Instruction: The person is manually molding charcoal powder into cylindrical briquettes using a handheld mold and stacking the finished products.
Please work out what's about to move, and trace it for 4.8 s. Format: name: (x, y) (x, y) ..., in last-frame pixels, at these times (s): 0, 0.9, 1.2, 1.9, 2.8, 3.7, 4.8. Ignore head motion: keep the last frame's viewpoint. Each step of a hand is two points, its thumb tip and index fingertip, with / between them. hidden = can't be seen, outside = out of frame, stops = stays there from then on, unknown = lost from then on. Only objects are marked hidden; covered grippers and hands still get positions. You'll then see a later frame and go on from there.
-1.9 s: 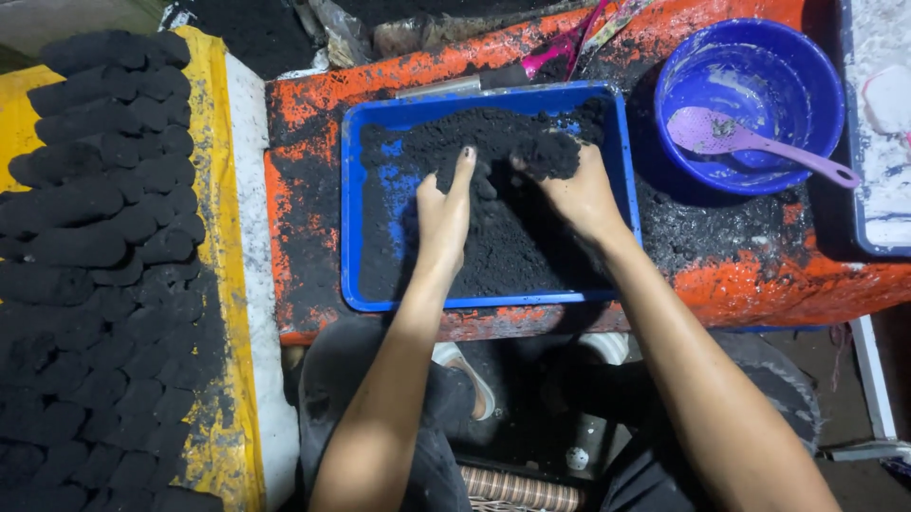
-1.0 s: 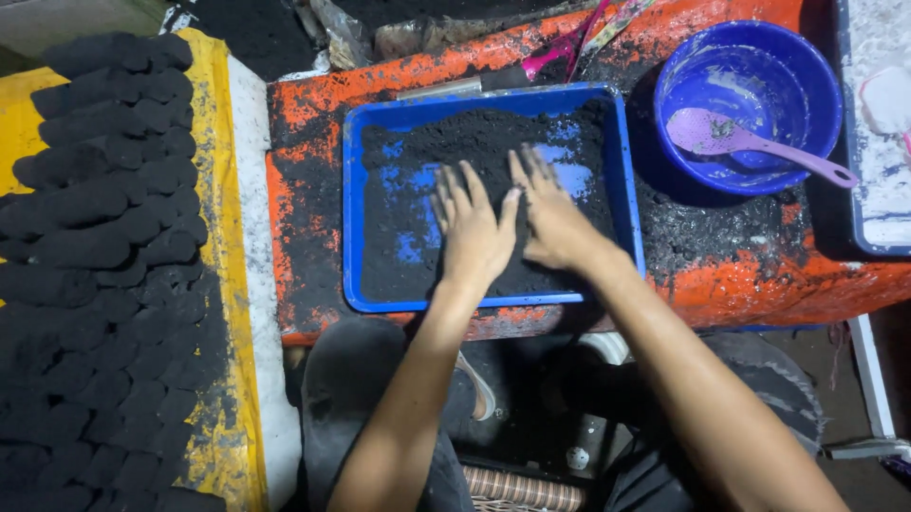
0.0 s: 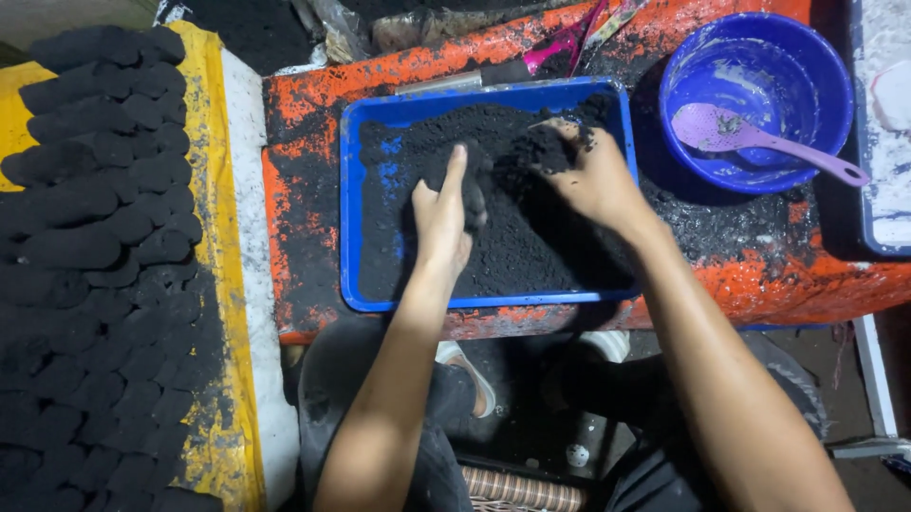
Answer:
black charcoal powder mixture: (501, 178) (484, 157) (492, 170) (492, 203) (483, 193) (494, 185) (496, 184)
left hand: (461, 149)/(476, 166) (491, 134)/(475, 117) (486, 136)/(474, 163) (440, 222)/(393, 211) (481, 177)/(458, 170) (445, 149)/(430, 192) (475, 156)/(477, 160)
right hand: (534, 168)/(525, 127) (486, 121)/(492, 113) (503, 119)/(508, 149) (544, 269)/(545, 176) (468, 236)/(478, 175) (507, 142)/(524, 144) (517, 90)/(511, 119)

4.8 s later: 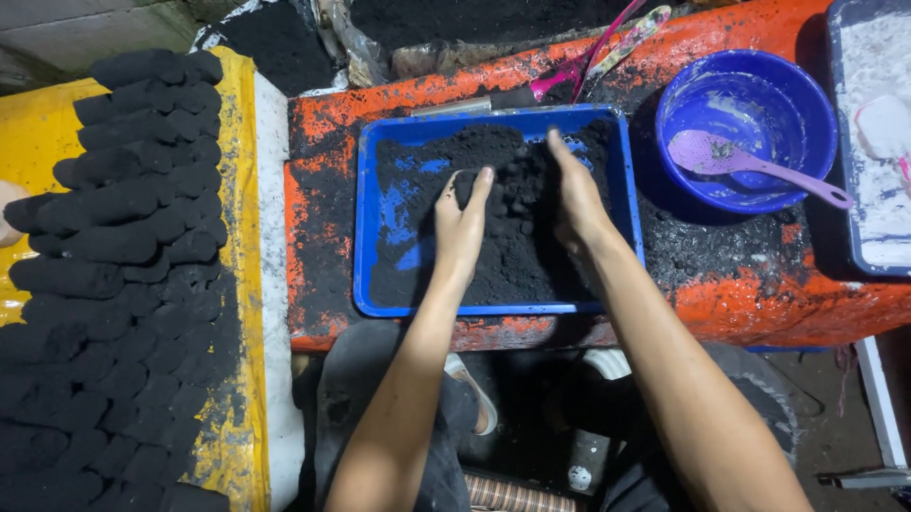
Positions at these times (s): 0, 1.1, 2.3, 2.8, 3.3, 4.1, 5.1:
black charcoal powder mixture: (505, 196) (509, 202) (504, 208) (504, 205) (504, 174) (513, 198) (494, 198)
left hand: (487, 169)/(489, 174) (482, 173)/(483, 202) (465, 190)/(455, 198) (516, 188)/(467, 168) (495, 171)/(458, 156) (496, 170)/(491, 170) (481, 177)/(476, 165)
right hand: (528, 110)/(521, 138) (537, 151)/(535, 174) (564, 186)/(563, 176) (523, 258)/(518, 155) (506, 200)/(510, 152) (528, 188)/(525, 148) (517, 213)/(498, 166)

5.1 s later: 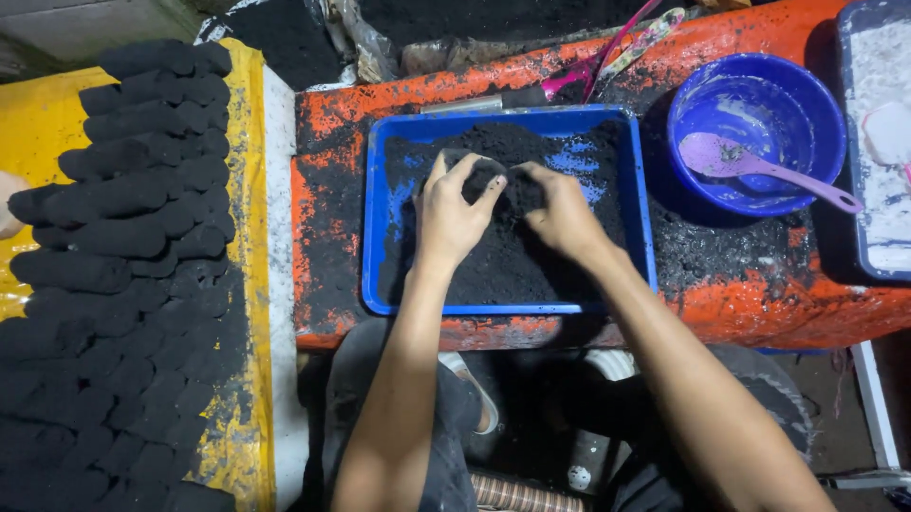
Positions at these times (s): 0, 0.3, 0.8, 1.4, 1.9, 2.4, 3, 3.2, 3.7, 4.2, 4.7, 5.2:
black charcoal powder mixture: (505, 199) (517, 201) (521, 205) (524, 203) (524, 204) (511, 204) (518, 191) (523, 200) (514, 211) (510, 212) (524, 216) (509, 217)
left hand: (495, 177)/(489, 166) (513, 189)/(500, 182) (513, 194)/(507, 206) (510, 202)/(509, 184) (515, 213)/(503, 207) (538, 220)/(485, 177) (500, 196)/(495, 174) (495, 199)/(485, 189) (513, 282)/(498, 215) (506, 296)/(505, 274) (516, 255)/(510, 233) (503, 285)/(504, 264)
right hand: (527, 214)/(509, 167) (555, 203)/(542, 160) (548, 192)/(541, 180) (556, 192)/(550, 155) (562, 188)/(552, 164) (528, 252)/(516, 166) (542, 191)/(538, 176) (575, 206)/(556, 156) (552, 266)/(544, 211) (550, 207)/(553, 173) (573, 197)/(577, 161) (533, 208)/(546, 170)

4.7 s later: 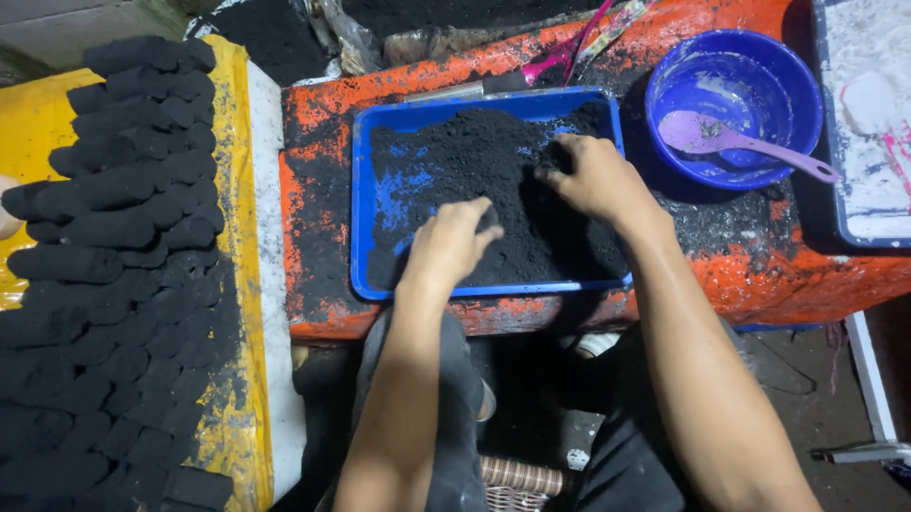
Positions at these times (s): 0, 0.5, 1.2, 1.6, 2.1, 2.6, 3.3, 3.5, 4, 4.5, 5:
black charcoal powder mixture: (505, 196) (490, 198) (501, 194) (500, 189) (494, 191) (507, 189) (501, 191) (494, 191) (502, 194) (489, 189) (492, 159)
left hand: (498, 234)/(492, 214) (488, 265)/(489, 246) (479, 190)/(470, 188) (504, 185)/(490, 183) (493, 172)/(486, 186) (487, 172)/(475, 161) (490, 218)/(474, 169) (485, 221)/(477, 179) (488, 178)/(480, 176) (492, 198)/(473, 161) (481, 162)/(465, 147)
right hand: (551, 175)/(555, 140) (513, 187)/(525, 150) (529, 196)/(538, 170) (525, 183)/(525, 151) (504, 257)/(488, 167) (532, 192)/(533, 183) (541, 170)/(538, 137) (512, 216)/(496, 162) (519, 171)/(513, 157) (500, 256)/(489, 164) (501, 171)/(504, 136)

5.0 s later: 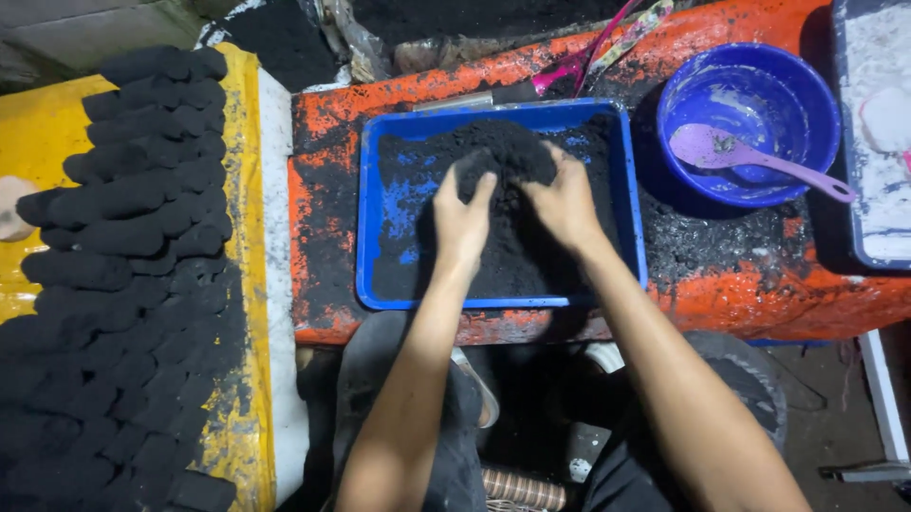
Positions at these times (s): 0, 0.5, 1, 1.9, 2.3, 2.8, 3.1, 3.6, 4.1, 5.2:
black charcoal powder mixture: (501, 171) (511, 184) (508, 198) (513, 169) (513, 188) (513, 200) (512, 199) (510, 201) (509, 174) (516, 191)
left hand: (489, 174)/(474, 158) (493, 173)/(479, 159) (483, 194)/(470, 174) (500, 177)/(492, 156) (503, 183)/(489, 168) (487, 176)/(465, 165) (494, 189)/(490, 189) (481, 191)/(461, 163) (510, 179)/(489, 158) (480, 162)/(481, 177)
right hand: (510, 182)/(514, 147) (536, 193)/(525, 152) (533, 198)/(526, 161) (533, 174)/(529, 168) (554, 196)/(541, 155) (541, 194)/(541, 149) (548, 185)/(546, 166) (555, 220)/(549, 158) (512, 203)/(527, 152) (537, 154)/(538, 177)

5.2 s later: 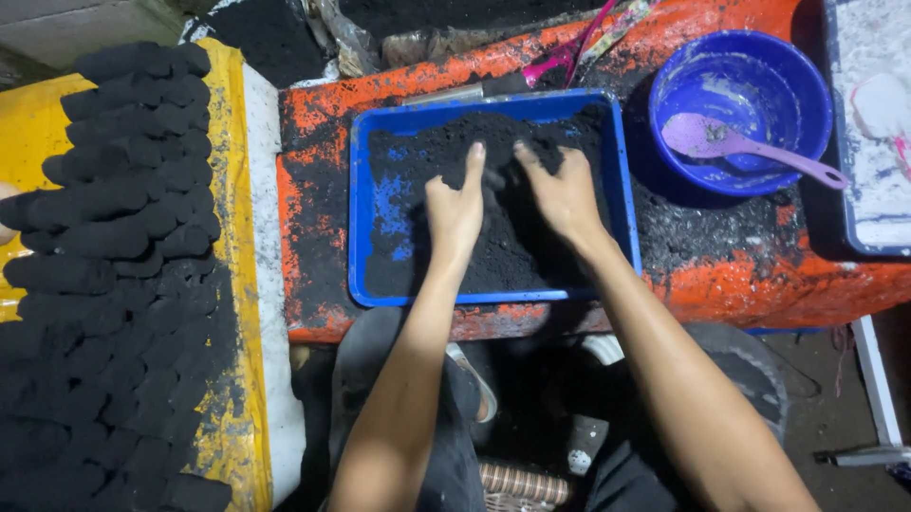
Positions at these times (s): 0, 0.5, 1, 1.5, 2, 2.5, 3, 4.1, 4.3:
black charcoal powder mixture: (501, 188) (479, 207) (462, 214) (478, 209) (482, 208) (485, 208) stops
left hand: (464, 159)/(466, 175) (463, 217)/(440, 185) (442, 243)/(426, 214) (450, 228)/(450, 209) (448, 229)/(448, 212) (462, 228)/(456, 209) (467, 225)/(458, 205) stops
right hand: (520, 150)/(522, 173) (501, 276)/(497, 202) (463, 271)/(460, 191) (478, 199)/(482, 179) (500, 159)/(502, 179) (500, 173)/(502, 158) (503, 176)/(511, 148) (526, 181)/(529, 142) (530, 174)/(533, 146)

